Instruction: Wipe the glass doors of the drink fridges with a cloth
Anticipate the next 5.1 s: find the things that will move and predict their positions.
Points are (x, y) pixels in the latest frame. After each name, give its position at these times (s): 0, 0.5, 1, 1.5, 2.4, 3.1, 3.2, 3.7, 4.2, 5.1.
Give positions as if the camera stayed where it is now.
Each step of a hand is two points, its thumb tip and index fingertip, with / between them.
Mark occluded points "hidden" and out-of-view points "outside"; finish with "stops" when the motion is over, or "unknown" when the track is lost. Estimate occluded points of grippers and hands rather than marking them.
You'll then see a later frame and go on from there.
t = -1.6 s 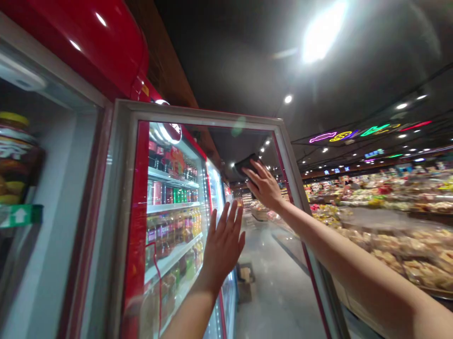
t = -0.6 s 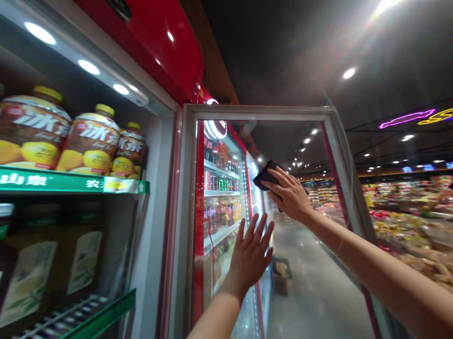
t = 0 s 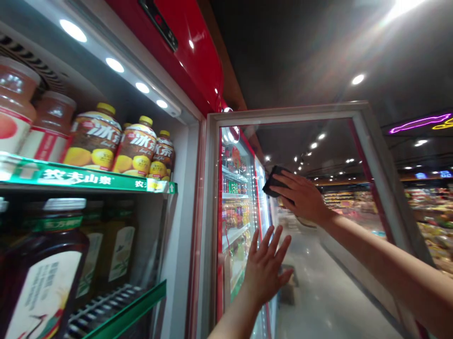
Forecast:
black cloth: (277, 182) (280, 175) (280, 163) (261, 155) (226, 190) (208, 191) (208, 188) (227, 182) (242, 159) (290, 157)
glass fridge door with grey frame: (294, 231) (300, 240) (306, 240) (301, 237) (300, 233) (293, 227) (294, 226) (297, 231) (299, 235) (292, 237)
left hand: (293, 267)/(292, 236) (298, 278)/(293, 243) (299, 282)/(294, 245) (298, 281)/(292, 245) (298, 284)/(290, 247) (296, 284)/(289, 248) (296, 284)/(288, 248) (296, 282)/(290, 247) (297, 279)/(291, 245) (297, 274)/(292, 241)
right hand: (277, 192)/(267, 185) (277, 187)/(268, 179) (273, 175)/(263, 168) (254, 166)/(248, 163) (229, 195)/(218, 194) (207, 199)/(199, 195) (216, 195)/(204, 190) (232, 192)/(223, 186) (241, 178)/(234, 170) (284, 173)/(279, 161)

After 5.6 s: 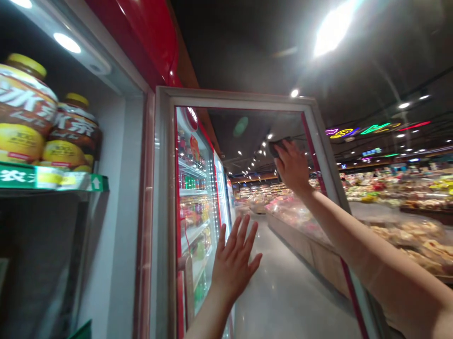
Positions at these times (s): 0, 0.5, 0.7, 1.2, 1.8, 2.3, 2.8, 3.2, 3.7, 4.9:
black cloth: (281, 150) (299, 153) (293, 167) (321, 184) (320, 186) (313, 185) (297, 180) (278, 187) (249, 206) (191, 186)
glass fridge door with grey frame: (255, 221) (249, 213) (249, 213) (247, 210) (248, 211) (255, 223) (258, 228) (263, 233) (268, 231) (274, 221)
left hand: (261, 252)/(258, 225) (261, 248)/(258, 221) (261, 247)/(259, 221) (263, 247)/(260, 220) (263, 246)/(260, 220) (262, 249)/(261, 222) (263, 252)/(260, 224) (243, 280)/(245, 251) (240, 300)/(235, 268) (239, 311)/(235, 276)
right hand: (273, 162)/(271, 150) (292, 162)/(290, 151) (290, 172)/(286, 160) (316, 190)/(313, 176) (313, 196)/(309, 181) (306, 197)/(300, 183) (290, 189)/(283, 176) (274, 198)/(265, 186) (248, 217)/(235, 208) (191, 209)/(178, 203)

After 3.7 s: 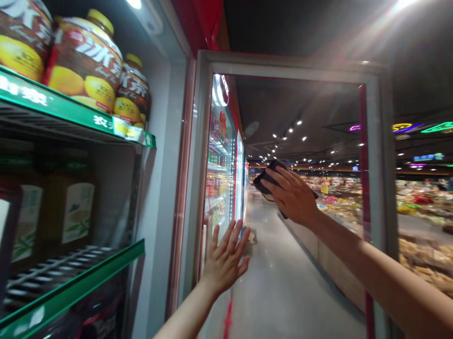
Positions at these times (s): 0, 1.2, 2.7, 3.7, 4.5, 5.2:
black cloth: (271, 181) (221, 153) (214, 155) (253, 164) (273, 229) (331, 194)
glass fridge door with grey frame: (285, 207) (293, 199) (296, 208) (308, 210) (297, 216) (280, 200)
left hand: (249, 254)/(249, 229) (248, 262)/(249, 235) (219, 279)/(222, 253) (216, 264)/(213, 239) (252, 257)/(254, 231) (282, 251)/(287, 226)
right hand: (268, 191)/(257, 180) (219, 173)/(208, 165) (214, 180)/(195, 169) (246, 193)/(233, 180) (276, 240)/(261, 229) (319, 212)/(319, 194)

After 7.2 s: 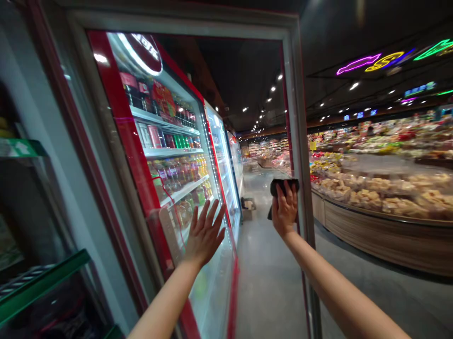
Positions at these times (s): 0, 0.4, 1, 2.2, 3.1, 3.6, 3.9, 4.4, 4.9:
black cloth: (283, 190) (274, 199) (252, 185) (202, 219) (167, 230) (151, 254) (143, 223) (173, 226) (187, 226)
glass fridge door with grey frame: (216, 184) (223, 187) (224, 190) (221, 206) (228, 204) (222, 207) (222, 210) (222, 216) (225, 213)
left hand: (225, 226)/(226, 207) (215, 230)/(214, 211) (198, 243)/(192, 223) (160, 279)/(146, 261) (150, 290)/(134, 271) (131, 300)/(106, 284) (135, 297)/(107, 283) (134, 302)/(109, 286) (145, 292)/(128, 276)
right hand: (274, 203)/(273, 188) (266, 211)/(261, 198) (244, 202)/(239, 188) (198, 234)/(187, 223) (161, 252)/(145, 248) (147, 266)/(118, 271) (134, 248)/(112, 244) (167, 253)/(145, 248) (181, 252)/(161, 249)

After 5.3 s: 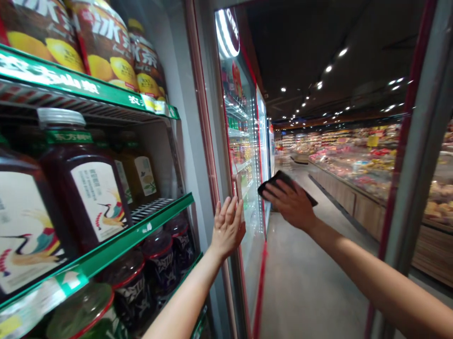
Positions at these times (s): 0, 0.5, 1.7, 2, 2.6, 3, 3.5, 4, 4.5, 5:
black cloth: (281, 188) (322, 186) (375, 201) (380, 219) (376, 215) (401, 191) (402, 191) (377, 194) (372, 231) (364, 235)
glass fridge door with grey frame: (311, 169) (308, 169) (279, 157) (278, 152) (291, 148) (297, 155) (300, 156) (302, 157) (305, 168) (295, 170)
left hand: (241, 220)/(243, 202) (259, 216)/(261, 198) (305, 218)/(314, 200) (306, 217)/(315, 199) (315, 217)/(322, 197) (350, 224)/(361, 200) (348, 222)/(357, 199) (384, 221)/(391, 199) (392, 242)/(396, 225) (384, 248)/(387, 232)
right hand: (276, 207)/(263, 201) (308, 203)/(302, 190) (362, 205)/(373, 189) (368, 219)/(377, 204) (381, 225)/(368, 208) (406, 207)/(392, 192) (408, 204)/(391, 190) (413, 200)/(386, 186) (423, 225)/(415, 206) (400, 225)/(410, 206)

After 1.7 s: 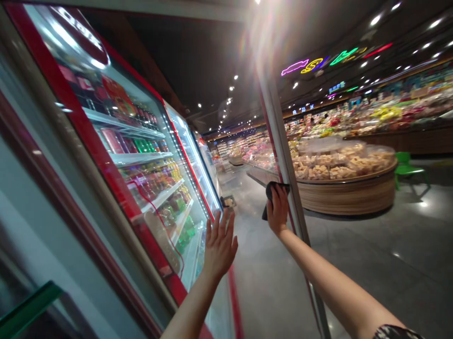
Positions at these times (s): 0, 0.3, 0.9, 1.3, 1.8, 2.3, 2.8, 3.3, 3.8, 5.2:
black cloth: (276, 194) (284, 206) (282, 203) (287, 179) (288, 179) (277, 187) (286, 216) (284, 221) (278, 229) (248, 266)
glass fridge door with grey frame: (191, 184) (189, 179) (201, 171) (210, 175) (213, 175) (214, 176) (221, 185) (217, 188) (211, 189) (271, 251)
left hand: (235, 235)/(234, 215) (236, 233)/(235, 213) (243, 228)/(239, 209) (269, 219)/(268, 198) (269, 218)/(267, 196) (288, 205)/(284, 188) (298, 217)/(295, 204) (296, 224)/(293, 211) (284, 236)/(290, 225) (256, 264)/(251, 253)
right hand: (271, 200)/(272, 185) (279, 208)/(279, 195) (287, 209)/(276, 200) (293, 190)/(283, 182) (293, 187)/(283, 181) (293, 184)/(279, 179) (304, 198)/(297, 188) (296, 203)/(295, 188) (293, 215)/(293, 201) (274, 248)/(262, 255)

